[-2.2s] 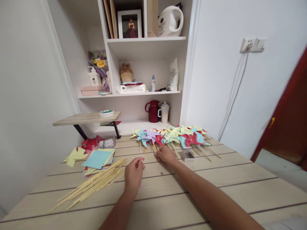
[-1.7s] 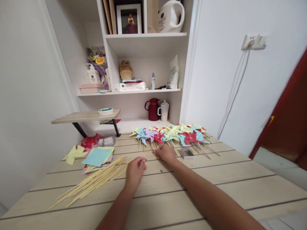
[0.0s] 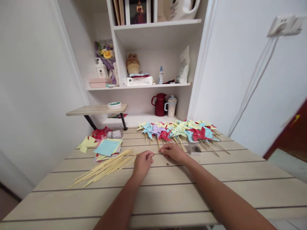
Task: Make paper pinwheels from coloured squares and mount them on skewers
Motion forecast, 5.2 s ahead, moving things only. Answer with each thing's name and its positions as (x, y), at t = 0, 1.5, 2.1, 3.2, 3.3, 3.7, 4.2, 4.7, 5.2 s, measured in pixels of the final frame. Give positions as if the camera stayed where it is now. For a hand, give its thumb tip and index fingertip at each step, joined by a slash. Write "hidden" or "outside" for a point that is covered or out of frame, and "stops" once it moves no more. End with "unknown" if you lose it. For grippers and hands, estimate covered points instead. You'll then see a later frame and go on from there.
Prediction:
light blue paper square (pinwheel paper): (106, 148) (108, 147) (108, 146) (160, 143) (159, 143) (162, 140) (158, 144) (143, 138) (146, 139)
left hand: (152, 155)/(155, 156) (100, 152)/(105, 152) (106, 155)/(109, 156) (151, 142)/(151, 142) (151, 141)/(155, 142) (153, 143)/(159, 145) (156, 145)/(157, 145) (140, 141)/(142, 137) (143, 142)/(146, 139)
right hand: (161, 150)/(161, 154) (164, 140)/(163, 144) (165, 140)/(163, 143) (163, 140)/(163, 139) (163, 139)/(163, 139) (166, 136)/(165, 137) (163, 139)/(165, 141) (161, 142)/(158, 132) (158, 146)/(153, 143)

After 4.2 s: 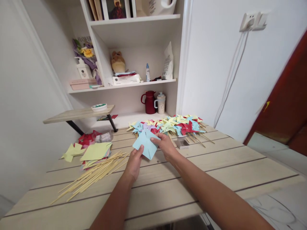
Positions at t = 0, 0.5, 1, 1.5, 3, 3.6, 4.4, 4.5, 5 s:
light blue paper square (pinwheel paper): (146, 144) (132, 140) (135, 140) (137, 140) (136, 145) (140, 145) (142, 145) (143, 147) (145, 146)
left hand: (145, 145)/(147, 144) (129, 142)/(131, 138) (131, 143)/(135, 140) (136, 144)/(138, 142) (135, 143)/(138, 141) (141, 145)/(143, 144) (143, 149)/(142, 150) (144, 150)/(143, 151) (145, 148)/(142, 144)
right hand: (151, 138)/(154, 140) (150, 142)/(147, 132) (147, 145)/(141, 143) (146, 145)/(146, 146) (144, 152)/(144, 153) (148, 150)/(149, 151) (148, 146)/(147, 135) (148, 145)/(148, 129) (148, 148)/(147, 144)

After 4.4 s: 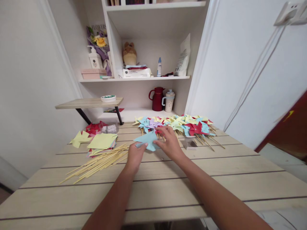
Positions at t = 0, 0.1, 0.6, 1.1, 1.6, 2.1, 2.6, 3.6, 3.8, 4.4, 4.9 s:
light blue paper square (pinwheel paper): (148, 139) (150, 142) (151, 141) (155, 135) (153, 138) (151, 138) (151, 138) (149, 139) (143, 139) stops
left hand: (149, 144)/(148, 144) (150, 145)/(149, 146) (151, 143)/(149, 139) (140, 135)/(148, 135) (150, 141)/(151, 141) (150, 141)/(149, 142) (151, 141)/(150, 143) (149, 141)/(148, 142) (142, 138)/(142, 141) stops
right hand: (155, 141)/(154, 130) (155, 141)/(156, 124) (154, 143)/(154, 139) (157, 137)/(155, 136) (154, 141)/(153, 138) (153, 143)/(152, 139) (152, 141)/(151, 138) (151, 140)/(152, 142) (154, 138)/(154, 134) (148, 148)/(144, 147) (147, 147)/(146, 149)

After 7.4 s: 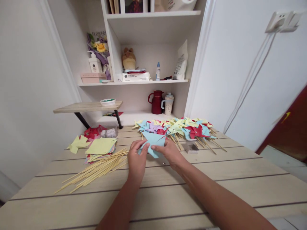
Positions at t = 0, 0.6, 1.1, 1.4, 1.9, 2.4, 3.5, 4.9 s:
light blue paper square (pinwheel paper): (153, 142) (154, 139) (150, 144) (136, 139) (142, 142) (144, 142) (147, 143) (152, 145)
left hand: (149, 144)/(147, 141) (155, 144)/(154, 141) (148, 144)/(147, 144) (135, 141)/(133, 141) (141, 143)/(140, 144) (145, 144)/(145, 145) (146, 145)/(145, 149) (149, 143)/(153, 145)
right hand: (151, 147)/(152, 144) (153, 142)/(153, 139) (151, 143)/(150, 142) (153, 145)/(155, 129) (150, 149)/(146, 148) (151, 145)/(153, 148) (152, 144)/(154, 130) (153, 145)/(154, 145)

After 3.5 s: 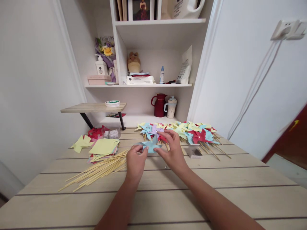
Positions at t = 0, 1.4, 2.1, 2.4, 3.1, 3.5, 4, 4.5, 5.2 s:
light blue paper square (pinwheel paper): (150, 146) (155, 147) (155, 148) (155, 148) (154, 149) (143, 146) (143, 146) (147, 146) (150, 146)
left hand: (149, 147)/(148, 151) (152, 145)/(156, 148) (154, 148)/(153, 147) (154, 148)/(152, 147) (154, 148)/(152, 149) (144, 144)/(143, 147) (144, 145)/(143, 146) (148, 145)/(147, 147) (151, 146)/(149, 147)
right hand: (155, 147)/(157, 133) (156, 147)/(157, 148) (156, 147)/(158, 149) (156, 146)/(159, 149) (155, 146)/(158, 149) (157, 146)/(156, 137) (152, 153)/(149, 153) (154, 148)/(154, 151) (155, 148)/(157, 151)

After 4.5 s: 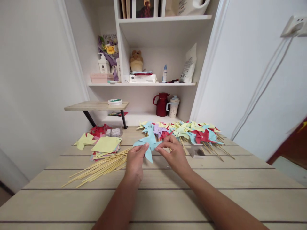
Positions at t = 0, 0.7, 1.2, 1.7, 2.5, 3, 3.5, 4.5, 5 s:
light blue paper square (pinwheel paper): (149, 144) (152, 144) (152, 145) (154, 146) (158, 144) (156, 149) (155, 150) (160, 150) (162, 150)
left hand: (150, 143)/(149, 146) (153, 145)/(151, 146) (154, 145)/(153, 148) (155, 146)/(153, 147) (151, 146)/(142, 135) (154, 150)/(156, 149) (154, 150)/(156, 152) (161, 151)/(159, 153) (163, 153)/(161, 154)
right hand: (156, 147)/(157, 150) (157, 147)/(159, 150) (158, 145)/(159, 144) (155, 149)/(156, 146) (162, 144)/(165, 146) (158, 149)/(157, 148) (157, 148)/(157, 148) (165, 152)/(164, 146) (165, 152)/(167, 156)

